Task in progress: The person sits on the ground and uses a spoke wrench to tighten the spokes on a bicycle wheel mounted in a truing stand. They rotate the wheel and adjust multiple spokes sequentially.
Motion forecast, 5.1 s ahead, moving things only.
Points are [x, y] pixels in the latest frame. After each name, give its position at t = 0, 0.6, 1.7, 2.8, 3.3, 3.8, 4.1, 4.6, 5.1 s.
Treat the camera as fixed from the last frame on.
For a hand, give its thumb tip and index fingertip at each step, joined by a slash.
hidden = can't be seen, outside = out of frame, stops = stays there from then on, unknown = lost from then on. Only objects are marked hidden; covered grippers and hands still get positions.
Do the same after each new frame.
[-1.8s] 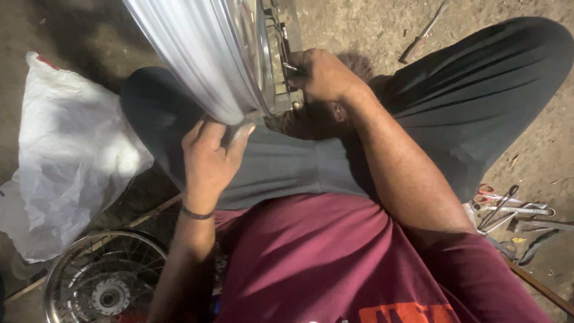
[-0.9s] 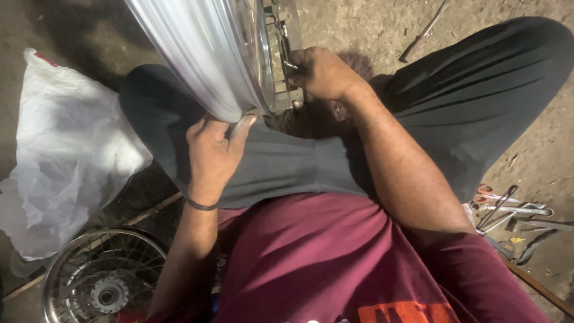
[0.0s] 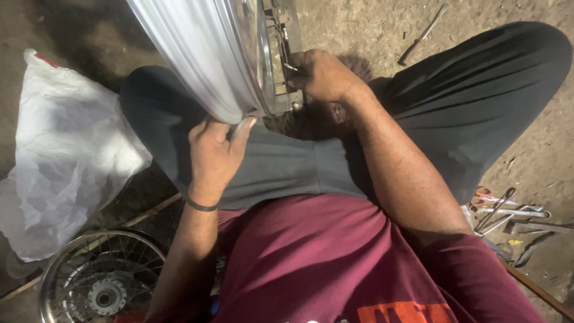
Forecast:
silver spoked wheel with wide rim: [213, 49] [217, 49] [207, 47] [205, 50] [202, 49] [193, 32] [194, 23] outside outside
small metal spoke wrench: [292, 67] [293, 68] [290, 69] [289, 68] [289, 68] [281, 71] [286, 56] outside outside
left hand: [253, 119]/[244, 108] [253, 118]/[243, 109] [227, 110]/[183, 78] [253, 123]/[235, 106] [241, 118]/[234, 110] [173, 89]/[168, 113] [197, 79]/[168, 53] [191, 34]/[199, 45] [209, 17]/[203, 9]
right hand: [292, 82]/[288, 70] [292, 84]/[291, 74] [289, 84]/[286, 67] [290, 85]/[287, 68] [290, 86]/[285, 69] [290, 82]/[283, 66] [296, 70]/[290, 53] [246, 19]/outside outside

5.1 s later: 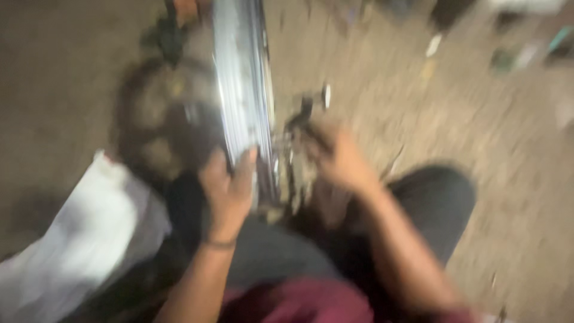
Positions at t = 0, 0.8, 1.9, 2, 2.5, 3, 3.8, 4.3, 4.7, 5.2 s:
silver spoked wheel with wide rim: [244, 99] [246, 91] [244, 98] [243, 118] [245, 122] [249, 122] [244, 127] [241, 120] [245, 101] [235, 104]
small metal spoke wrench: [311, 135] hidden [285, 140] [284, 143] [295, 127] [296, 150] hidden hidden [324, 163] [346, 165]
left hand: [251, 147]/[248, 143] [253, 141]/[250, 150] [248, 154]/[242, 162] [249, 155]/[243, 159] [245, 158]/[227, 149] [257, 170]/[259, 165] [244, 162]/[250, 158] [240, 167]/[241, 155] [242, 85]/[234, 74] [224, 154]/[210, 135]
right hand: [292, 133]/[294, 129] [273, 152]/[268, 168] [278, 149]/[299, 123] [274, 150]/[293, 133] [293, 132]/[307, 132] [286, 156]/[296, 153] [282, 175]/[294, 187] [272, 170]/[280, 182] [333, 173]/[326, 172] [349, 178]/[344, 179]

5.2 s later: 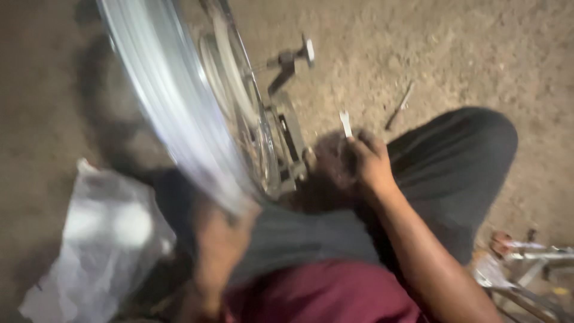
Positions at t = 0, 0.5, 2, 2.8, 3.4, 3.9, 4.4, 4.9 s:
silver spoked wheel with wide rim: [197, 90] [225, 142] [221, 149] [213, 145] [222, 160] [220, 157] [219, 156] [218, 152]
small metal spoke wrench: [346, 125] [334, 137] [294, 155] stops
left hand: [202, 153]/[180, 135] [198, 183]/[191, 169] [263, 204]/[252, 197] [265, 197]/[257, 194] [235, 201]/[204, 191] [244, 202]/[220, 190] [249, 205]/[226, 192] [235, 203]/[228, 208]
right hand: [351, 138]/[346, 140] [332, 147]/[330, 140] [291, 168]/[297, 156] [290, 169]/[297, 155] stops

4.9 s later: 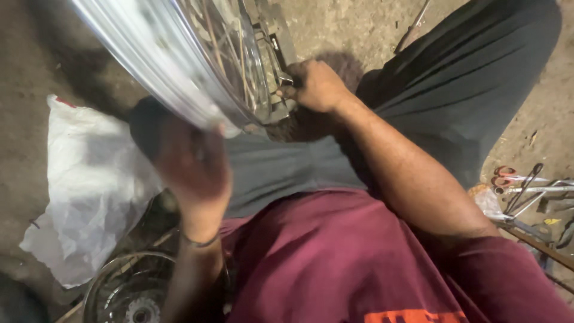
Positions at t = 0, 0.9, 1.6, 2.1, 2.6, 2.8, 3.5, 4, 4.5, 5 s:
silver spoked wheel with wide rim: [184, 54] [171, 11] outside outside outside outside outside outside outside [196, 10]
small metal spoke wrench: [285, 79] [260, 82] hidden hidden hidden hidden [236, 62] [311, 53] [367, 46] [351, 25]
left hand: [213, 122]/[205, 129] [220, 104]/[207, 84] [171, 61]/[157, 24] unknown
right hand: [282, 93]/[287, 74] [288, 86]/[277, 71] [190, 7]/outside [216, 68]/[213, 46] [187, 30]/outside [199, 33]/outside [242, 82]/[255, 57] [245, 63]/[249, 44] [375, 65]/[366, 74] [354, 47]/[345, 45]

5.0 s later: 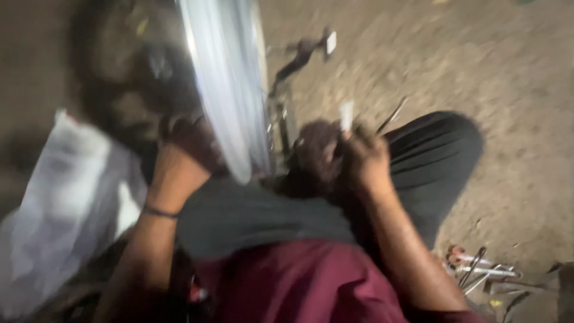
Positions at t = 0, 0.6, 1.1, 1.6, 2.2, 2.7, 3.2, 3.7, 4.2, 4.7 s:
silver spoked wheel with wide rim: [229, 81] [221, 120] [212, 119] [322, 97] [314, 88] [307, 83] [308, 82] [310, 83] [309, 85] [281, 91]
small metal spoke wrench: [346, 117] [297, 142] [296, 146] hidden hidden [306, 139] [308, 138] [312, 137] [315, 134] [318, 131]
left hand: [219, 150]/[210, 131] [228, 179]/[227, 166] [232, 181]/[231, 168] [237, 162]/[242, 158] [247, 160]/[247, 162] [242, 154]/[249, 156] [243, 153]/[248, 156] [239, 156]/[247, 156] [239, 153]/[240, 148] [258, 197]/[235, 166]
right hand: [347, 133]/[340, 129] [292, 156]/[300, 150] [290, 162]/[303, 157] [297, 160]/[303, 146] [293, 163]/[294, 146] [297, 155]/[299, 145] [299, 151]/[302, 144] [304, 153]/[307, 142] [300, 153]/[304, 141] [309, 147]/[312, 134]

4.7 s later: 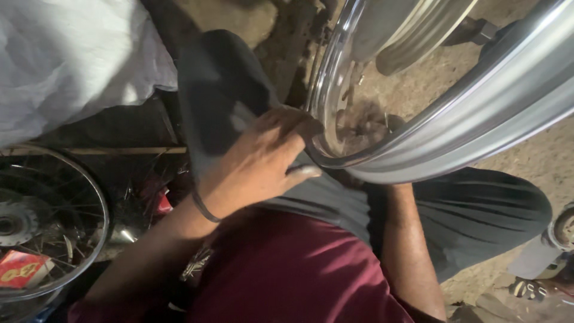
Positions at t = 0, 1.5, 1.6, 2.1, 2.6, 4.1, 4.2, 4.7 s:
silver spoked wheel with wide rim: [430, 81] [296, 65] [296, 65] [283, 61] [342, 68] [373, 77] [348, 72] [275, 56]
small metal spoke wrench: [387, 121] [379, 120] [379, 119] [379, 119] [377, 120] [374, 118] stops
left hand: [320, 174]/[316, 129] [310, 167]/[306, 158] [312, 165]/[309, 156] [295, 154]/[293, 145] [331, 172]/[328, 132] [358, 125]/[350, 113] [338, 151]/[335, 139] [286, 147]/[280, 144]

